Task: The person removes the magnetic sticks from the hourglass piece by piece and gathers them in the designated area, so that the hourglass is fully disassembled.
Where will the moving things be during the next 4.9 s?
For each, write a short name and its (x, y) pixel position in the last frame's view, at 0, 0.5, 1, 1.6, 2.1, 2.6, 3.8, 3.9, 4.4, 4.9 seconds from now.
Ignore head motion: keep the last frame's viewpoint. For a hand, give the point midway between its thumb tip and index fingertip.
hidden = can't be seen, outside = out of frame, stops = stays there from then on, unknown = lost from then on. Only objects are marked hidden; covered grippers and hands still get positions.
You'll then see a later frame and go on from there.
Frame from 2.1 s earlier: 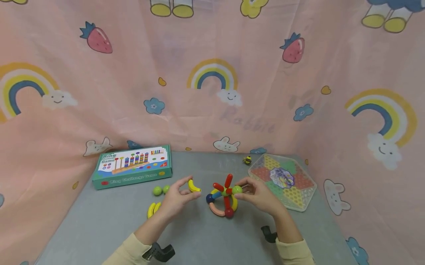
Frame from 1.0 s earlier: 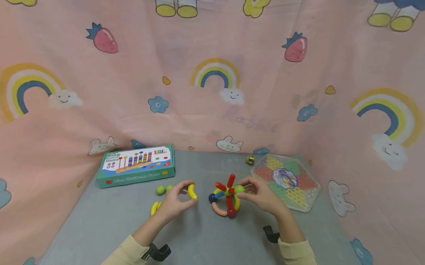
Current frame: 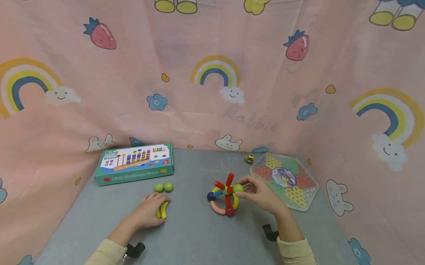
green magnetic ball: (238, 190) (239, 191) (239, 191) (235, 195) (235, 196) (233, 197) (223, 192) (222, 191) (219, 188) (218, 186)
red magnetic stick: (229, 180) (229, 180) (230, 180) (232, 182) (234, 183) (237, 185) (238, 189) stops
red magnetic stick: (220, 185) (220, 185) (220, 185) (221, 184) (222, 184) (225, 183) (228, 180) stops
left hand: (175, 208) (203, 202) (220, 199) (220, 194) (217, 191) (219, 189) (217, 184) (218, 184) (226, 185) (230, 186)
right hand: (241, 188) (243, 186) (249, 183) (243, 189) (240, 195) (242, 198) (241, 203) stops

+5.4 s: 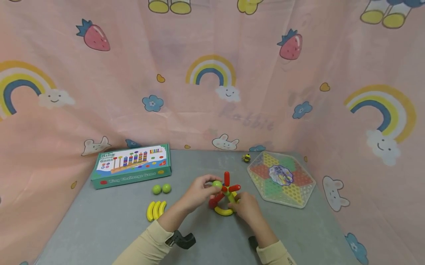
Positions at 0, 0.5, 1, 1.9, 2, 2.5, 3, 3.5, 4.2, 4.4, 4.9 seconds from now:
green magnetic ball: (217, 185) (208, 180) (197, 179) (180, 182) (180, 183) (176, 186) stops
red magnetic stick: (234, 188) (234, 188) (234, 188) (234, 188) (234, 188) (234, 188) (234, 188) (234, 188) (225, 190) stops
red magnetic stick: (226, 179) (226, 179) (226, 179) (226, 179) (226, 179) (226, 179) (226, 179) (226, 179) (217, 180) stops
red magnetic stick: (224, 189) (224, 189) (224, 189) (224, 189) (224, 189) (224, 189) (224, 189) (224, 189) (214, 191) stops
green magnetic ball: (228, 191) (228, 191) (228, 191) (228, 191) (228, 191) (228, 191) (228, 191) (228, 191) (218, 192) stops
magnetic hourglass ring base: (224, 203) (224, 203) (224, 203) (224, 203) (224, 203) (224, 203) (224, 203) (224, 203) (216, 204) stops
left hand: (227, 183) (218, 178) (207, 178) (189, 181) (189, 182) (186, 185) (184, 185) (211, 195) (215, 203) stops
right hand: (237, 202) (237, 202) (237, 202) (237, 202) (237, 202) (238, 203) (237, 202) (236, 202) (230, 199) (228, 191) (227, 189)

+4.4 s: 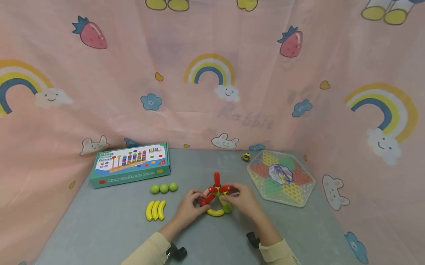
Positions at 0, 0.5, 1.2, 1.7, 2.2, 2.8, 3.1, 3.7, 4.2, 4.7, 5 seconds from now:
red magnetic stick: (224, 188) (226, 186) (240, 193) (250, 212) (252, 218) stops
red magnetic stick: (216, 179) (217, 180) (217, 179) (217, 179) (217, 181) (221, 181) (221, 182) (223, 184) (224, 183) (226, 182) (229, 182)
left hand: (215, 201) (215, 201) (214, 201) (215, 201) (210, 195) (213, 198) (211, 193) (213, 197) stops
right hand: (228, 191) (227, 189) (244, 193) (254, 208) (256, 214) (253, 191) (242, 187) (228, 183) (227, 183) (230, 180) (234, 181)

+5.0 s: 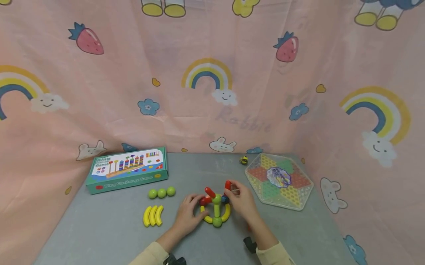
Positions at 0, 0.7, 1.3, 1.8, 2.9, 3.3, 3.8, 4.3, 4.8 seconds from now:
red magnetic stick: (228, 185) (249, 203) (255, 219) stops
red magnetic stick: (210, 193) (210, 190) (212, 188) (211, 186) (212, 186) (212, 186) (214, 184) (220, 184) (244, 197)
right hand: (232, 184) (254, 199) (260, 216) (259, 214) (236, 186) (222, 182) (218, 185) (224, 185) (248, 197)

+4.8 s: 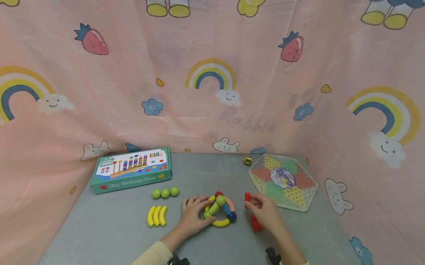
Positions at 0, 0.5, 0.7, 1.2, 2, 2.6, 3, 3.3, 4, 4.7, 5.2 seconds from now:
red magnetic stick: (248, 198) (264, 214) (264, 220) stops
green magnetic ball: (220, 200) (221, 200) (221, 200) (221, 200) (221, 200) (221, 201) (222, 203) (221, 201) (218, 195) (210, 187) (197, 181)
left hand: (221, 208) (221, 210) (221, 210) (221, 209) (219, 202) (234, 201) (232, 203) (233, 201) (229, 194) (220, 185) (206, 181)
right hand: (252, 198) (269, 212) (270, 218) (268, 206) (231, 210) stops

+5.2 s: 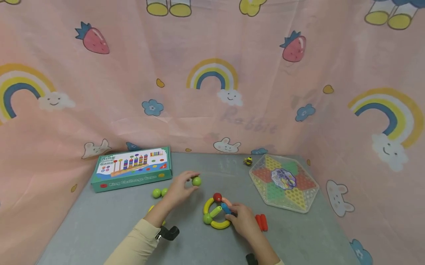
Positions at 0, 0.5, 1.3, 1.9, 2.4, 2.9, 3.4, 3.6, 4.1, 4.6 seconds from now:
green magnetic ball: (197, 181) (186, 190) stops
blue magnetic stick: (226, 208) (225, 209) (225, 209) (225, 209) (225, 208) (229, 205) (247, 205) (258, 207) (269, 219) (268, 222)
left hand: (206, 181) (194, 189) (194, 187) (218, 200) (218, 213) (218, 209) (214, 205) stops
right hand: (232, 211) (232, 210) (231, 210) (231, 211) (229, 209) (232, 206) (249, 202) (261, 204) (274, 216) (278, 213)

